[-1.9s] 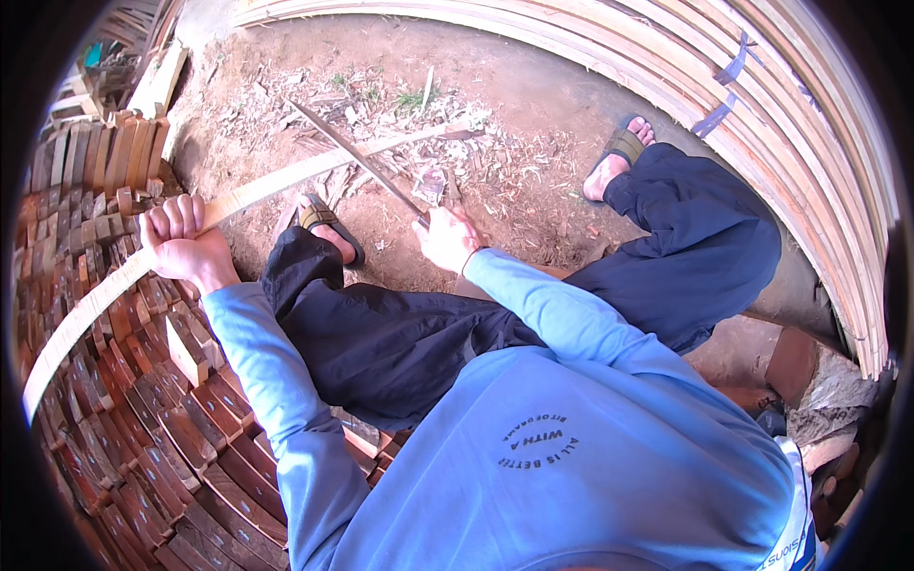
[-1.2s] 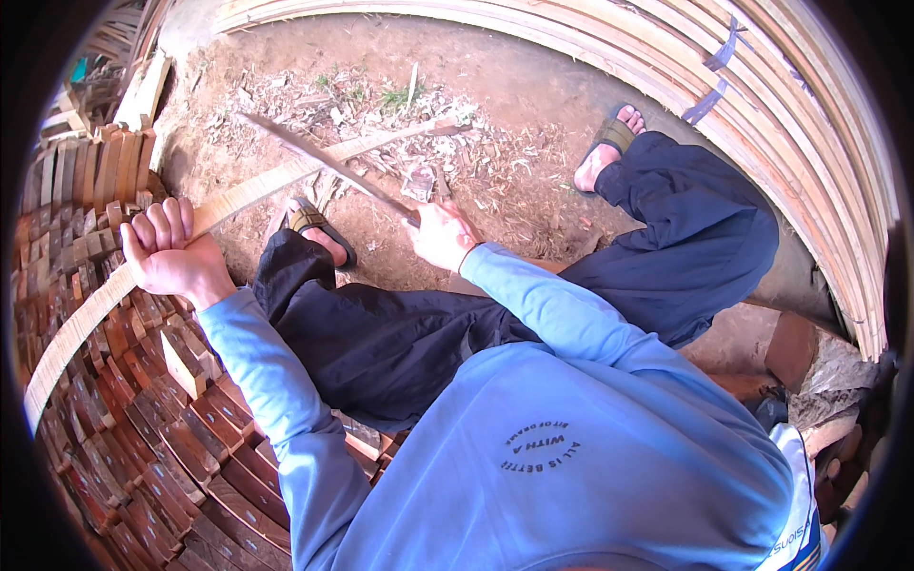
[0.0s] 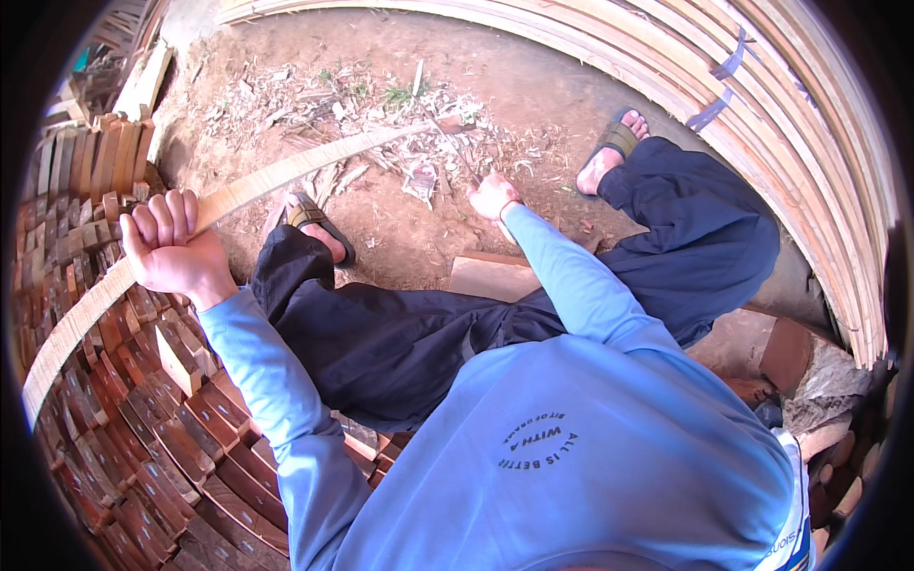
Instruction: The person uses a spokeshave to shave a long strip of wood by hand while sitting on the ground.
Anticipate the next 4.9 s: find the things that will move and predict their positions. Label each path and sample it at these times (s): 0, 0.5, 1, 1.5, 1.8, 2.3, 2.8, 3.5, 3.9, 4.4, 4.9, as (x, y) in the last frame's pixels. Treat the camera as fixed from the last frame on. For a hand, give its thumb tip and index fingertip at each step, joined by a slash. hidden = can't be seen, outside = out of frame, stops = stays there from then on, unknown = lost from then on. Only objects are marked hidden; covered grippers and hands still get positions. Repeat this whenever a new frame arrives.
long pale wooden strip: (237, 194) (238, 189) (240, 187) (239, 187) (249, 179) (250, 182) (244, 183) (253, 176) (258, 184) (230, 153) (222, 94)
long knife with wooden handle: (456, 151) (454, 148) (457, 149) (454, 148) (466, 153) (464, 144) (472, 143) (510, 129) (502, 141) (504, 116) (509, 115)
left hand: (124, 214)/(154, 250) (123, 212)/(154, 247) (123, 209)/(156, 245) (122, 207)/(154, 243) (125, 201)/(157, 241) (129, 196)/(159, 239) (122, 207)/(156, 239) (110, 204)/(155, 238) (89, 261)/(138, 284) (54, 318)/(108, 229) unknown
right hand: (467, 193)/(481, 204) (472, 194)/(482, 196) (470, 198)/(480, 204) (470, 195)/(479, 196) (463, 182)/(477, 196) (507, 186)/(512, 183) (486, 178)/(497, 186) (517, 146)/(528, 173) (510, 155)/(519, 185) (515, 134)/(527, 168) (517, 138)/(529, 171)

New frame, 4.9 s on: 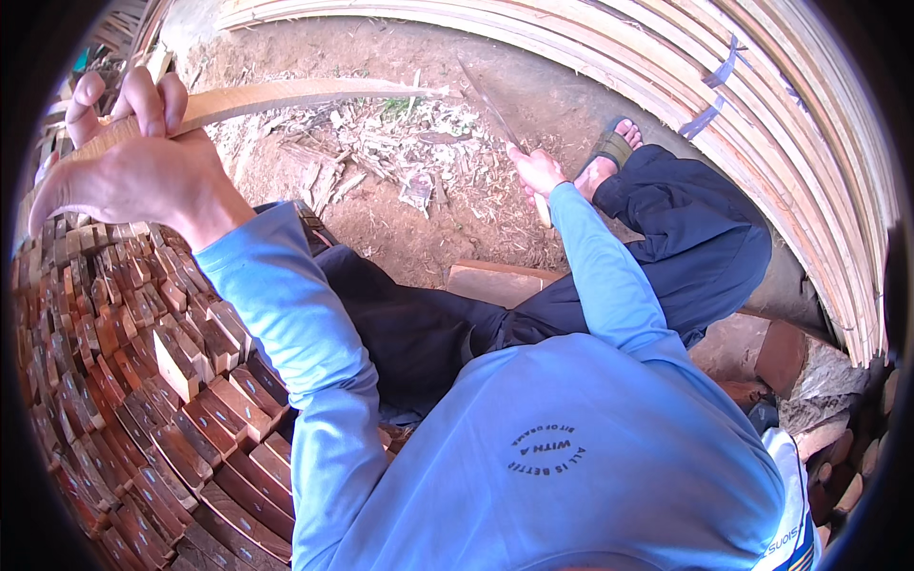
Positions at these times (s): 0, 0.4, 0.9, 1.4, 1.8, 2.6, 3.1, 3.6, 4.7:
long pale wooden strip: (228, 103) (211, 104) (227, 196) (230, 204) (227, 202) (223, 203) (222, 207) (222, 207) hidden
long knife with wooden handle: (503, 126) (496, 124) (408, 140) (436, 141) (439, 135) (414, 136) (407, 136) (439, 140) (425, 129)
right hand: (510, 147)/(523, 180) (498, 147)/(519, 177) (454, 180)/(471, 202) (453, 176)/(474, 200) (457, 172)/(473, 196) (443, 173)/(463, 201) (449, 174)/(468, 198) (458, 165)/(477, 201) (459, 165)/(479, 191)

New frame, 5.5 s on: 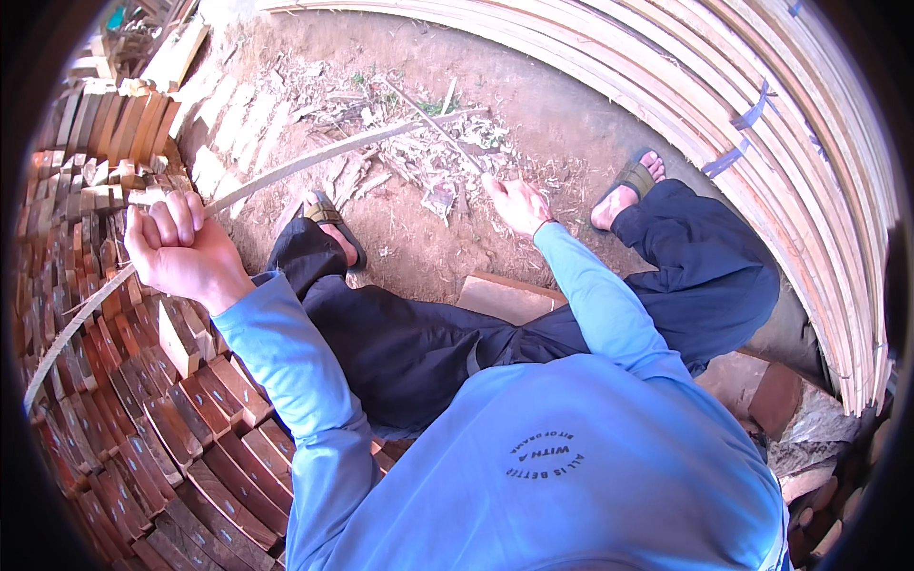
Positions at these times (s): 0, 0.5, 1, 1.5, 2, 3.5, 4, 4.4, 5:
long knife with wooden handle: (448, 138) (463, 137) (483, 142) (473, 137) (483, 143) (444, 136) (467, 141) (459, 139) (452, 136)
right hand: (487, 178)/(502, 199) (497, 171)/(512, 198) (496, 163)/(512, 197) (492, 165)/(510, 192) (508, 170)/(522, 200) (477, 170)/(498, 200) (491, 175)/(508, 203) stops

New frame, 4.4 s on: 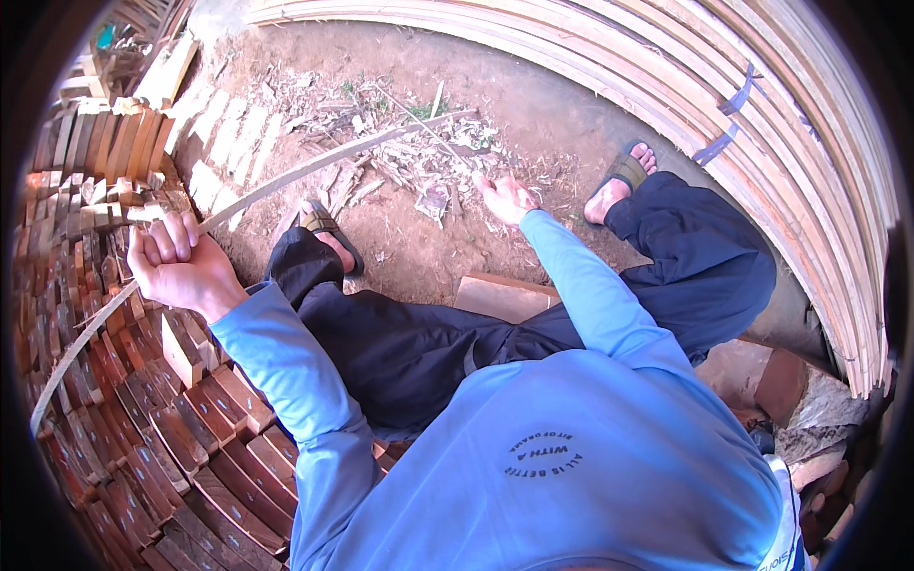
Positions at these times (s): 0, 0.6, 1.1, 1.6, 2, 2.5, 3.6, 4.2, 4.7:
long knife with wooden handle: (444, 143) (437, 141) (452, 142) (482, 139) (445, 137) (452, 141) (472, 141) (450, 143) (447, 136)
right hand: (474, 175)/(495, 206) (475, 174)/(495, 200) (477, 172)/(497, 199) (494, 162)/(512, 185) (472, 169)/(494, 189) (476, 170)/(496, 198) (490, 166)/(507, 192) (471, 174)/(492, 196) (477, 170)/(497, 193)

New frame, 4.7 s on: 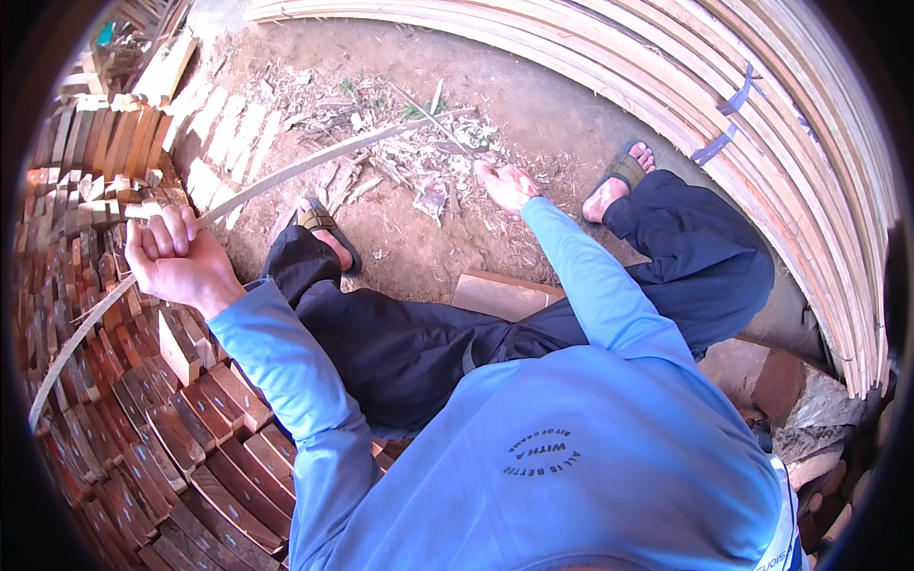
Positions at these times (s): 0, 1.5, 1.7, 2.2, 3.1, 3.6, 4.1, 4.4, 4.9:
long knife with wooden handle: (448, 134) (454, 136) (419, 141) (445, 139) (469, 146) (470, 135) (451, 137) (482, 144) (471, 140)
right hand: (478, 169)/(497, 192) (481, 168)/(497, 197) (467, 176)/(488, 197) (482, 174)/(498, 193) (496, 171)/(512, 195) (492, 164)/(505, 194) (488, 169)/(501, 184) (508, 172)/(522, 189) (496, 171)/(513, 190)

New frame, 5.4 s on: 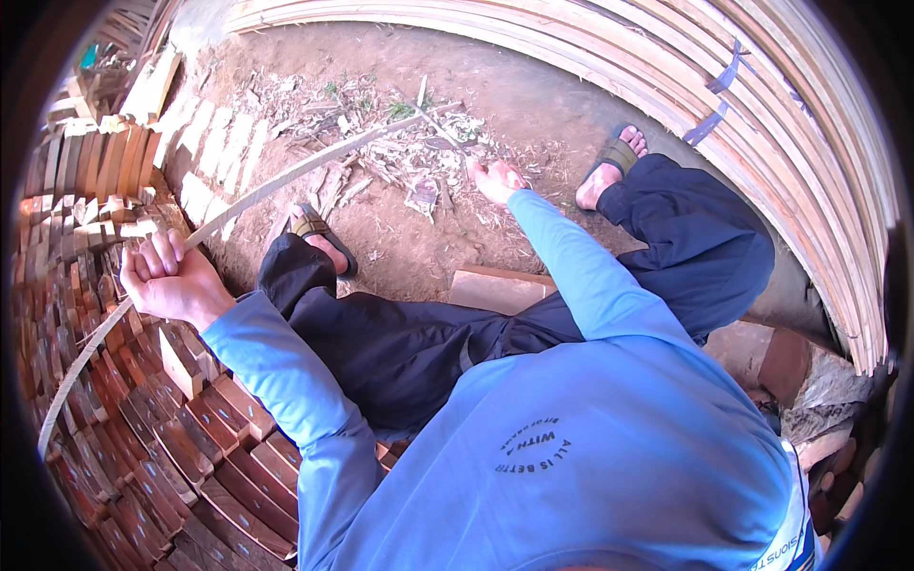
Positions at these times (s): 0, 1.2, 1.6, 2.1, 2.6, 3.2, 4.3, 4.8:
long knife with wooden handle: (444, 134) (435, 128) (460, 130) (479, 131) (467, 146) (428, 140) (432, 134) (433, 134)
left hand: (129, 254)/(151, 284) (131, 251)/(152, 281) (129, 250)/(152, 279) (128, 250)/(152, 282) (134, 289)/(151, 291) (124, 279)/(150, 293) (133, 277)/(153, 290) (134, 271)/(153, 287)
right hand: (468, 159)/(488, 189) (459, 156)/(481, 172) (474, 158)/(491, 176) (494, 156)/(512, 176) (475, 182)/(490, 191) (458, 174)/(475, 210) (457, 165)/(472, 197) (467, 167)/(483, 191)

